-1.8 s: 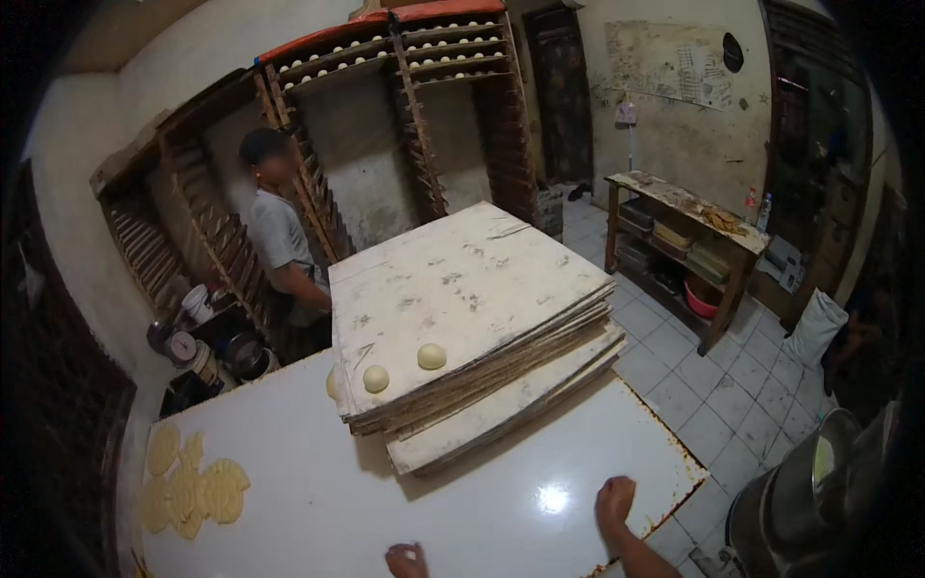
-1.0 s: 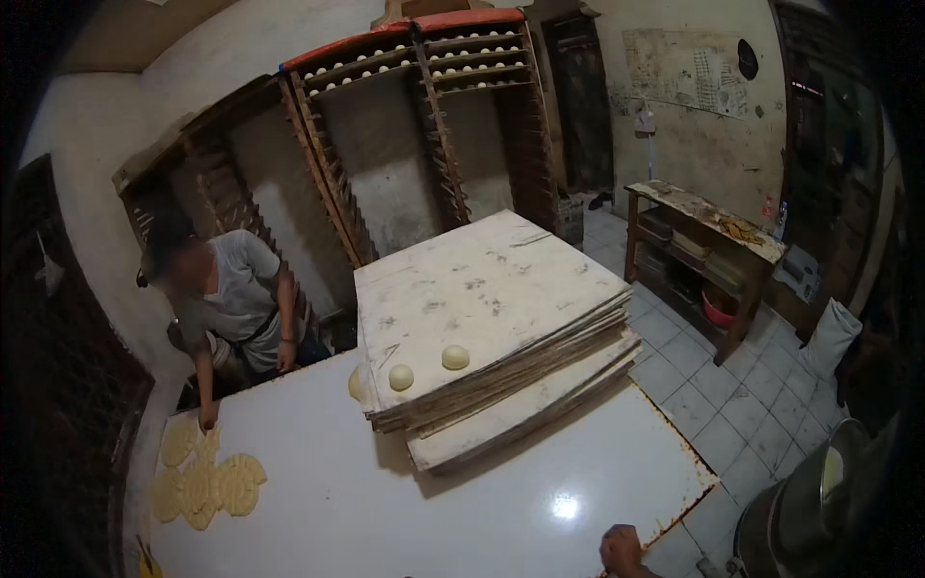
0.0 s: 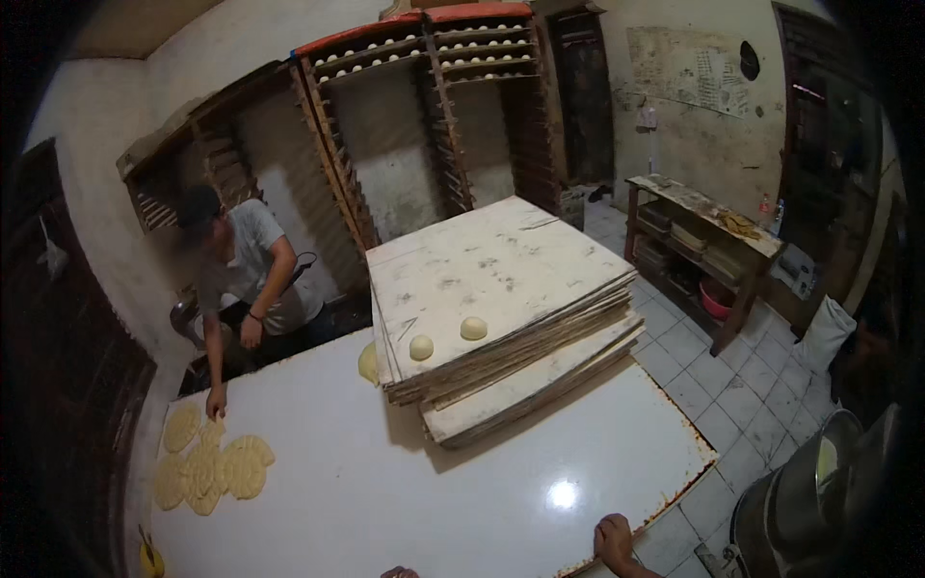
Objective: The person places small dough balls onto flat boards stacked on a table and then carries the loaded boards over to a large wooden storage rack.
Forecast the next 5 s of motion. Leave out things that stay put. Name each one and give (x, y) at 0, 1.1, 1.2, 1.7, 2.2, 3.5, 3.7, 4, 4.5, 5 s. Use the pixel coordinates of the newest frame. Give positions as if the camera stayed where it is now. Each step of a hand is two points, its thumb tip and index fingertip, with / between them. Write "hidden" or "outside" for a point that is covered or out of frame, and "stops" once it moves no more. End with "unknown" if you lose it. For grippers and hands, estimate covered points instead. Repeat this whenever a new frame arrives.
small dough ball: hidden (441, 405) (486, 336) (514, 312) (506, 308) stops
small dough ball: hidden (592, 338) (570, 289) (551, 294) stops
small dough ball: hidden hidden hidden hidden hidden hidden hidden (474, 524) (600, 517) (626, 502)
small dough ball: hidden hidden hidden hidden hidden (334, 577) (373, 558) (454, 542) hidden hidden
left hand: (401, 567)/(398, 566) (451, 408)/(439, 387) (498, 344)/(488, 320) (521, 323)/(516, 305) (470, 332)/(471, 316) (332, 577)/(327, 563) (369, 569)/(361, 538) (453, 553)/(448, 533) (489, 558)/(485, 549) (440, 525)/(440, 522)
right hand: (601, 523)/(605, 521) (597, 349)/(588, 333) (574, 306)/(567, 284) (557, 307)/(546, 290) (659, 392)/(656, 394) (396, 539)/(398, 536) (383, 558)/(388, 554) (481, 525)/(487, 523) (605, 515)/(610, 508) (618, 501)/(621, 499)

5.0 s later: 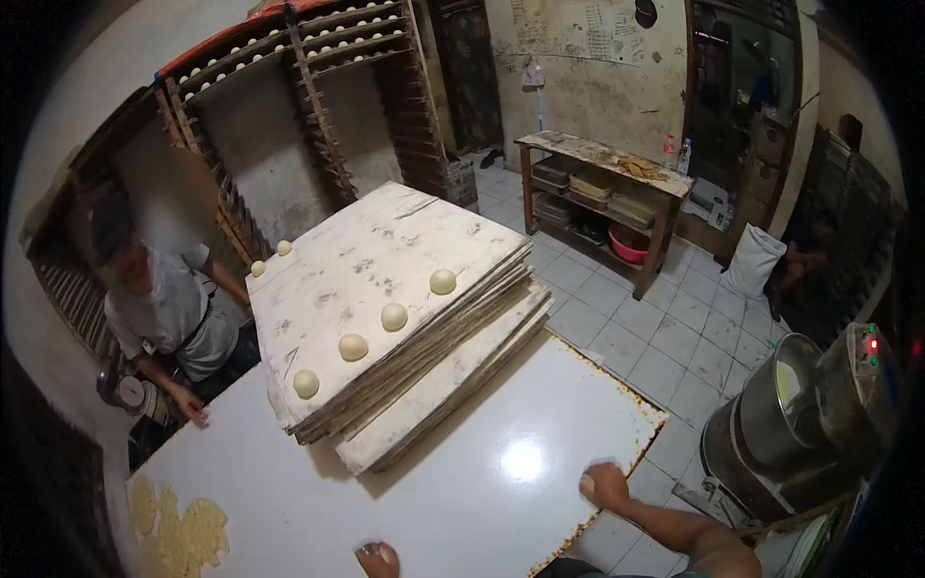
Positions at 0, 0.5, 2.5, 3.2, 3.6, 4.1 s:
small dough ball: (587, 484) (560, 489) (554, 281) (505, 238) stops
small dough ball: hidden hidden (350, 549) (472, 261) stops
left hand: (407, 542)/(405, 539) (410, 541)/(408, 540) (353, 536)/(351, 533) (465, 277)/(456, 253) (437, 293)/(429, 270) (447, 574)/(442, 565)
right hand: (577, 485)/(581, 483) (567, 477)/(569, 479) (564, 291)/(555, 276) (620, 290)/(615, 291) (642, 319)/(637, 323) (511, 441)/(507, 443)

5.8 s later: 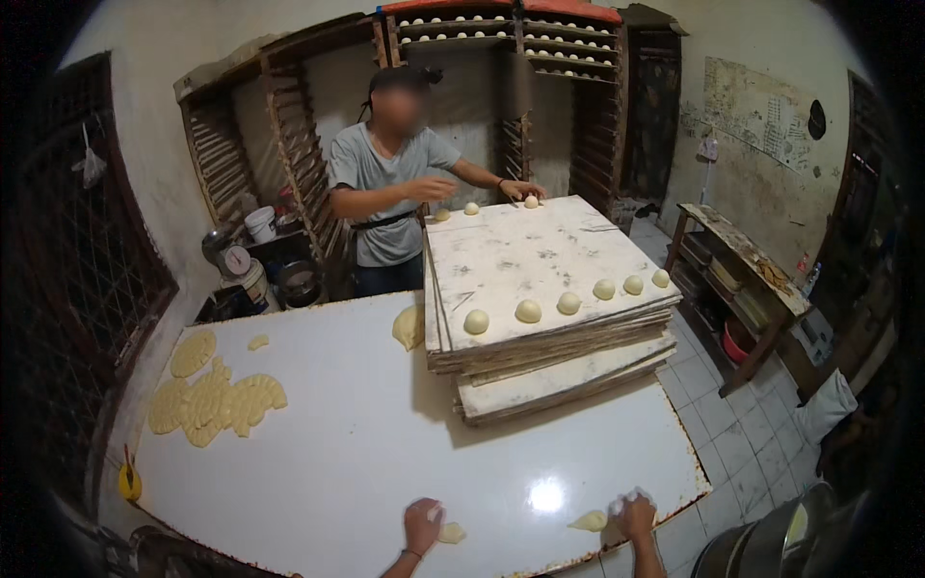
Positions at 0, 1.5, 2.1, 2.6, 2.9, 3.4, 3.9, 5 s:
small dough ball: (588, 522) hidden hidden (574, 338) (508, 284) stops
small dough ball: (449, 533) hidden hidden (368, 542) (368, 411) (474, 288) stops
left hand: (454, 518)/(448, 512) (415, 531)/(412, 532) (399, 519)/(396, 523) (376, 538)/(366, 532) (383, 412)/(374, 402) (433, 289)/(426, 266) (347, 511)/(345, 505) (383, 558)/(393, 537)
right hand: (617, 503)/(622, 495) (591, 519)/(594, 519) (590, 517)/(594, 515) (578, 348)/(575, 331) (513, 294)/(511, 278) (676, 385)/(671, 385) (449, 493)/(450, 483) (386, 531)/(383, 535)

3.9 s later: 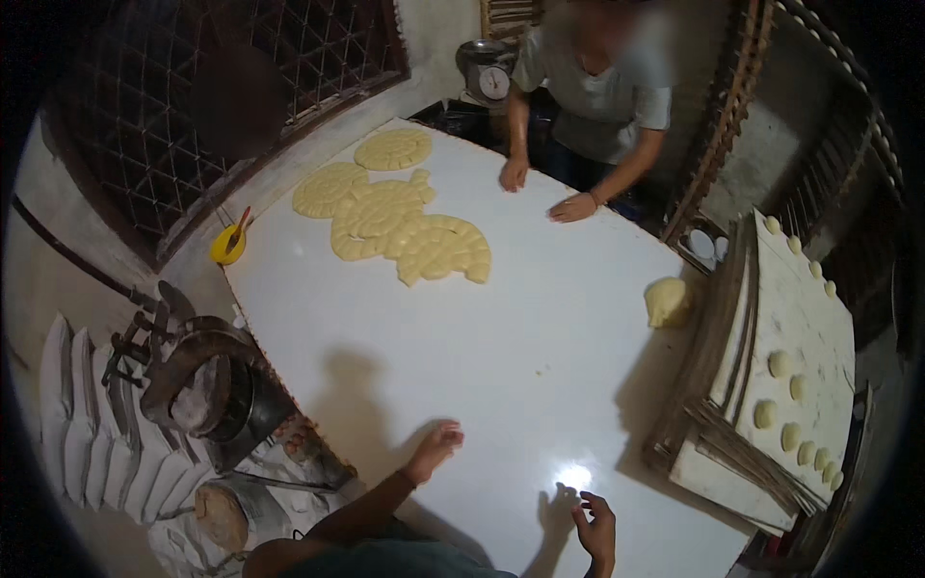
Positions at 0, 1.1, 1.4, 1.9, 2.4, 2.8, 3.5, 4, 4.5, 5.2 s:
small dough ball: hidden hidden hidden outside (624, 562) hidden hidden hidden hidden (774, 525)
small dough ball: hidden (464, 519) (528, 519) hidden hidden hidden hidden hidden hidden hidden
left hand: (459, 439)/(459, 426) (455, 517)/(484, 504) (529, 508)/(550, 490) (546, 518)/(549, 506) (562, 516)/(559, 510) (554, 496)/(542, 493) (514, 478)/(516, 474) (494, 434)/(492, 434) (492, 482)/(491, 478) (478, 488)/(472, 479)
right hand: (574, 509)/(581, 497) (483, 494)/(473, 489) (539, 536)/(538, 522) outside (621, 564)/(626, 564) outside outside outside outside (773, 526)/(778, 512)

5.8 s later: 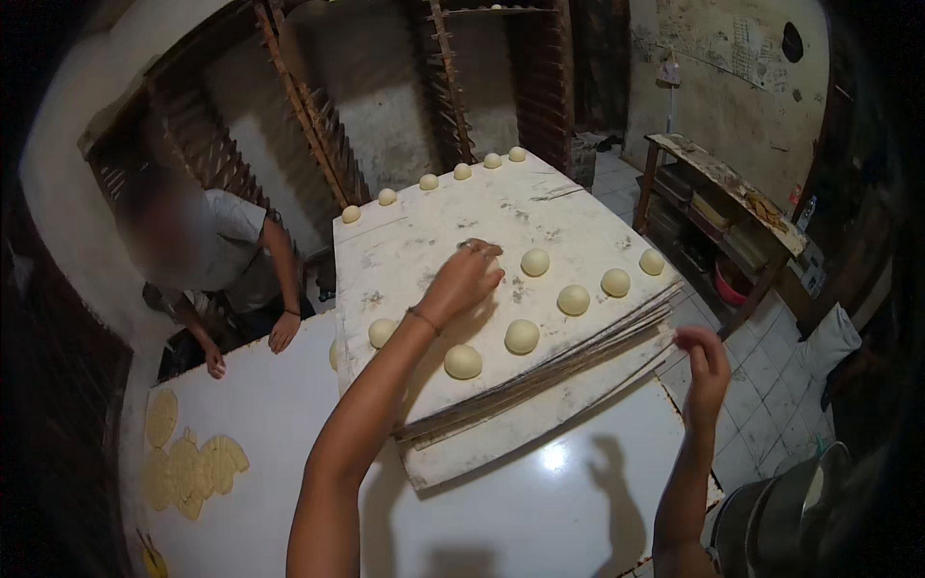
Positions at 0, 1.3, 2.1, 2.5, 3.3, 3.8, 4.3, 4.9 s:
small dough ball: hidden hidden outside (573, 563) hidden hidden (606, 537) (579, 571)
small dough ball: hidden (260, 489) (390, 560) hidden hidden hidden hidden hidden
left hand: (503, 276)/(498, 256) (262, 490)/(254, 482) (377, 565)/(378, 566) outside (369, 547)/(372, 544) (385, 550)/(383, 551) (347, 557)/(345, 555) (382, 559)/(371, 556)
right hand: (693, 346)/(685, 334) (397, 568)/(413, 557) outside (563, 574)/(564, 567) (605, 523)/(607, 522) (585, 535)/(586, 535) (592, 540)/(592, 542) (577, 567)/(582, 563)

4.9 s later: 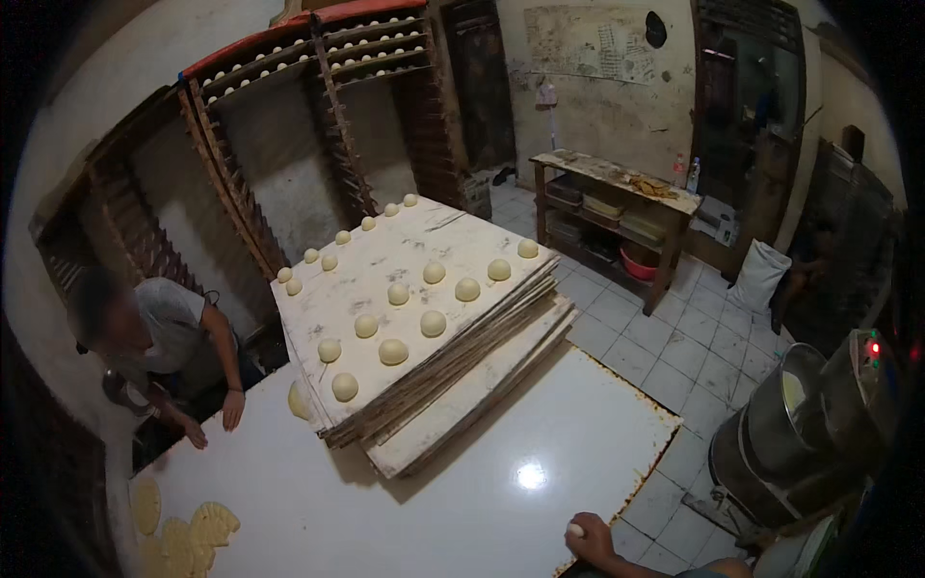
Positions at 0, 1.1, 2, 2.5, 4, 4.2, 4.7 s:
small dough ball: (575, 532) (492, 234) stops
small dough piece: hidden hidden (221, 537) (237, 558) outside (408, 555) hidden
left hand: outside (480, 251)/(465, 234) (267, 565)/(258, 560) (252, 561)/(243, 557) (451, 575)/(449, 576) (416, 557)/(414, 558) outside
right hand: (571, 528)/(574, 523) (665, 350)/(655, 359) (444, 572)/(439, 563) (416, 555)/(418, 547) (566, 516)/(568, 514) (569, 488)/(568, 486) (577, 511)/(578, 509)

